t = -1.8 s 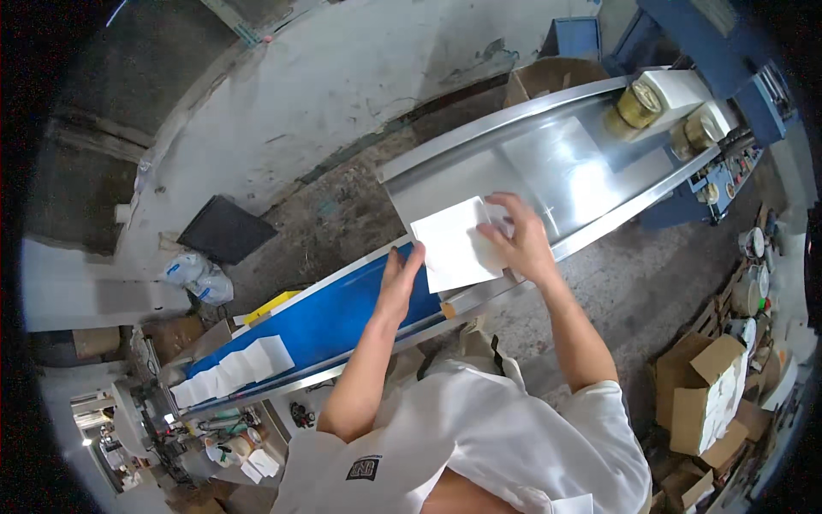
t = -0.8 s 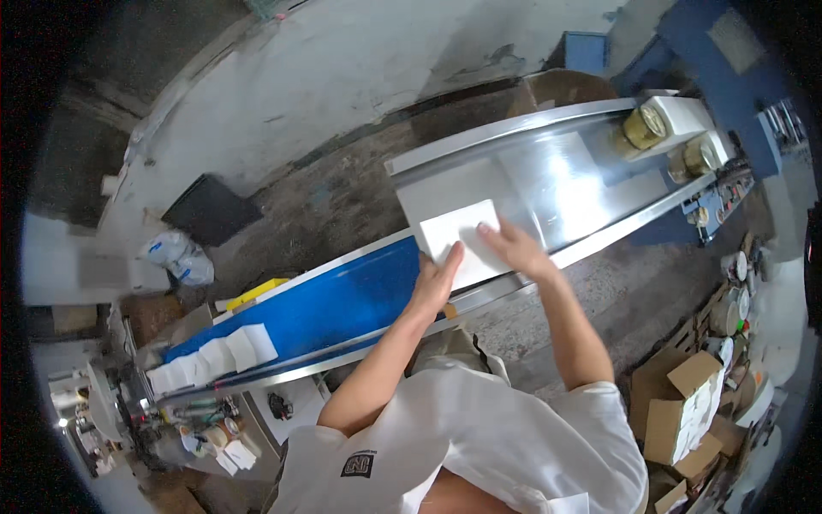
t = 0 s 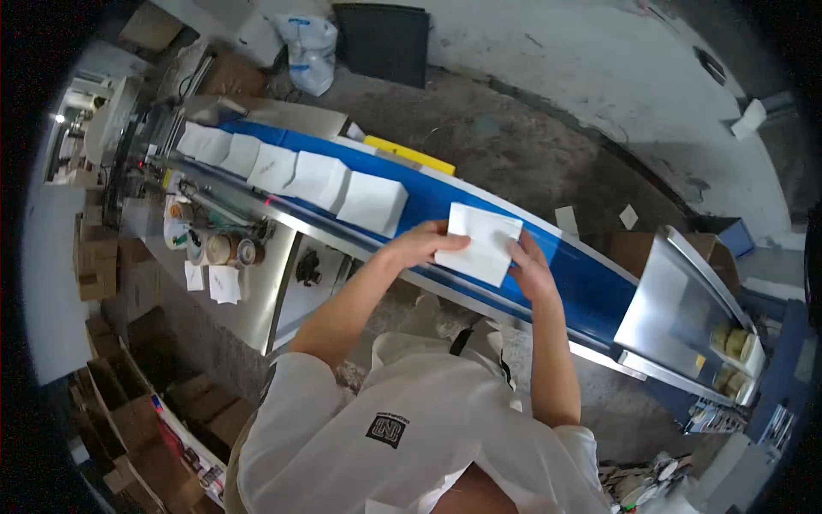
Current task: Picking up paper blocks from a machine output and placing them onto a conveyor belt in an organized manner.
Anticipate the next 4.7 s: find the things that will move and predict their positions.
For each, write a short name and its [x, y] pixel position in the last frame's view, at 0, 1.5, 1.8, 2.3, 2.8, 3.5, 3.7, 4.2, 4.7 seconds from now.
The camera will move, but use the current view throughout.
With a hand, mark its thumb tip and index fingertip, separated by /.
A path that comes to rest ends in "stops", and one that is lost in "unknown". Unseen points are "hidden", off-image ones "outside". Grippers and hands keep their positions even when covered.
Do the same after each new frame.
plain white paper stack: [479, 243] [434, 225] stops
gold cylindrical weight: [737, 343] [737, 343] [737, 343] [742, 341] [716, 361] [714, 371] stops
printed white paper stack: hidden hidden hidden [759, 352] [752, 354] [747, 342] [741, 336] [678, 314] [714, 339]
left hand: [471, 242]/[474, 234] [674, 404]/[672, 397] [690, 388]/[695, 375] [703, 370]/[703, 360] [750, 341]/[744, 321] [748, 338]/[749, 313] [741, 326]/[740, 303] [679, 315]/[672, 290] [735, 315]/[734, 299]
right hand: [515, 239]/[516, 227] [617, 441]/[620, 429] [654, 441]/[655, 432] [739, 356]/[751, 347] [718, 370]/[737, 353] [743, 389]/[745, 377] [752, 373]/[751, 361] [753, 362]/[751, 352] [746, 365]/[749, 354]

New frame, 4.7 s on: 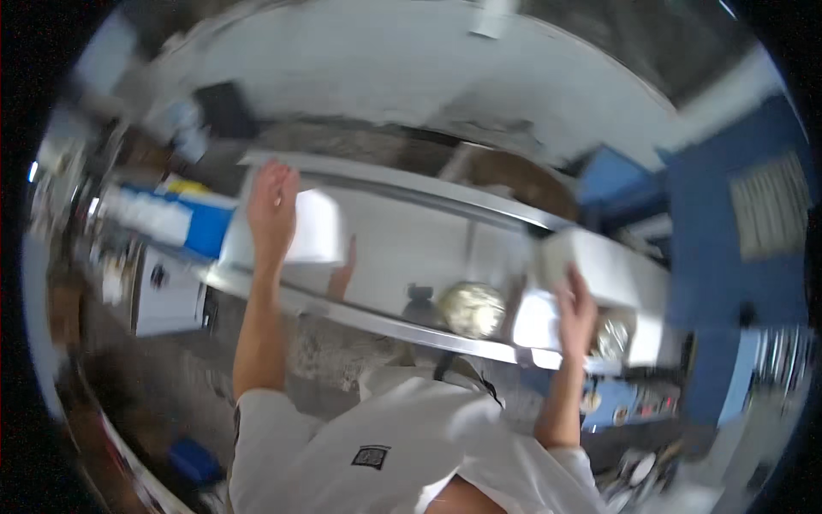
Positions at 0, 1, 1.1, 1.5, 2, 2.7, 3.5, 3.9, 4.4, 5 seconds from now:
gold cylindrical weight: [473, 310] [473, 310] [473, 310] [473, 310] [473, 310] [471, 310] [468, 311] [532, 279] [602, 276] [602, 276]
printed white paper stack: [569, 261] [568, 253] [559, 253] [390, 227] [370, 221] [360, 223] stops
printed white paper stack: hidden [595, 263] [595, 263] [595, 263] [595, 263] [595, 266] [595, 247] [488, 235] [505, 275] [518, 307]
left hand: [297, 178]/[287, 164] [589, 248]/[571, 209] [565, 236]/[555, 203] [369, 219]/[366, 197] [419, 264]/[414, 259] [622, 262]/[600, 225] [590, 224]/[589, 209] [469, 220]/[478, 192] [504, 245]/[457, 218] [481, 266]/[510, 273]
right hand: [563, 285]/[575, 267] [612, 314]/[614, 293] [616, 301]/[618, 280] [618, 293]/[621, 275] [617, 296]/[624, 280] [608, 331]/[614, 307] [455, 338]/[469, 297] [527, 296]/[543, 256] [552, 268]/[537, 262] [563, 307]/[587, 284]

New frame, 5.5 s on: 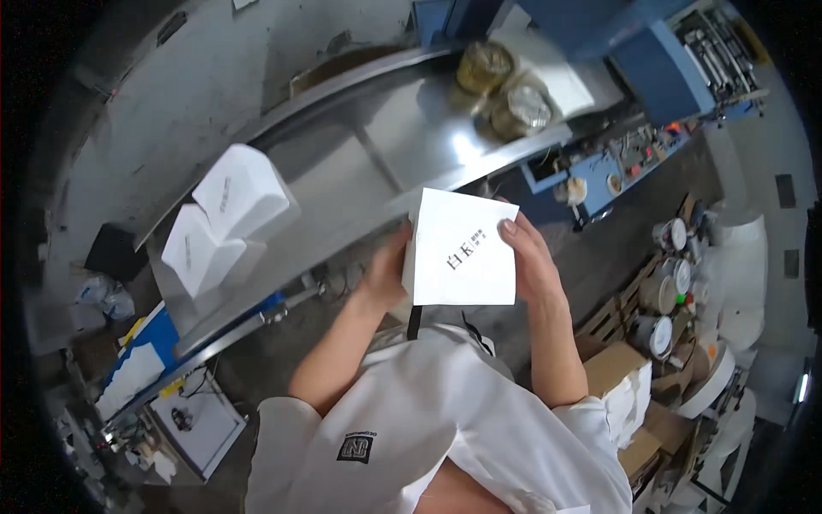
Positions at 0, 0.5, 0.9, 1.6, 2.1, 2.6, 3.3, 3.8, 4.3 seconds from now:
printed white paper stack: [462, 248] [376, 382] [231, 414] [169, 345] [169, 351] [169, 351] [169, 351] [167, 352] [158, 354]
left hand: [403, 225]/[444, 220] [344, 376]/[351, 354] [221, 406]/[226, 385] [169, 335]/[178, 332] [136, 333]/[140, 329] [157, 330]/[158, 336] [144, 332]/[152, 339] [165, 344]/[174, 343] [147, 365]/[146, 364]
right hand: [507, 222]/[499, 204] [401, 352]/[407, 312] [241, 388]/[245, 347] [168, 328]/[176, 318] [166, 329]/[184, 313] [172, 331]/[187, 317] [165, 329]/[185, 317] [164, 347]/[180, 333] [145, 353]/[152, 339]

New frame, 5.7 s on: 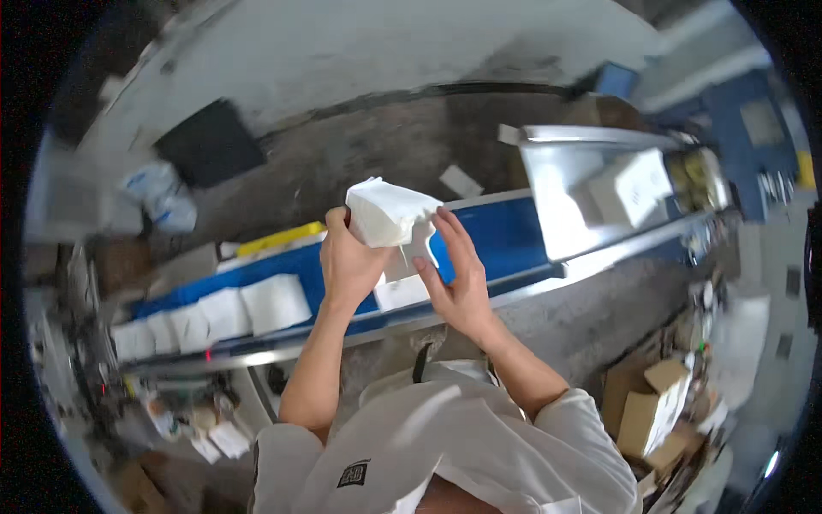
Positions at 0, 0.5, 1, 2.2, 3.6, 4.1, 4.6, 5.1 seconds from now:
plain white paper stack: [390, 213] [603, 208] [610, 217] [598, 209] [337, 281] [337, 288] [330, 287] [330, 287]
left hand: [401, 239]/[362, 215] [610, 212]/[576, 179] [593, 185]/[568, 179] [560, 182]/[578, 186] [333, 280]/[338, 276] [333, 286]/[334, 282] [368, 282]/[354, 267] [400, 267]/[397, 266]
right hand: [425, 262]/[444, 217] [608, 220]/[604, 204] [625, 218]/[614, 205] [591, 236]/[610, 198] [342, 272]/[354, 257] [343, 277]/[349, 263] [420, 254]/[434, 235] [415, 262]/[424, 263]

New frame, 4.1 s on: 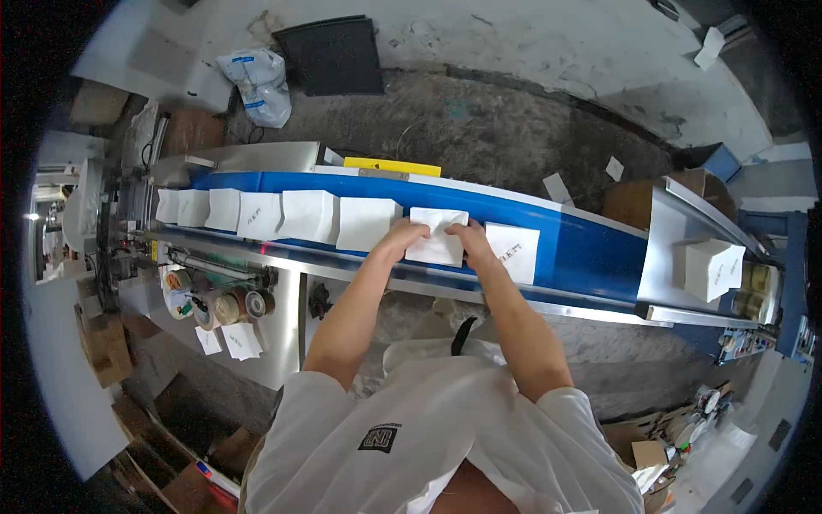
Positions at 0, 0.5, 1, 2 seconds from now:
left hand: [431, 233]/[431, 229] [488, 243]/[471, 223] [505, 242]/[499, 240] [499, 242]/[497, 239]
right hand: [450, 228]/[456, 218] [541, 238]/[553, 227] [522, 243]/[522, 248] [528, 240]/[532, 244]

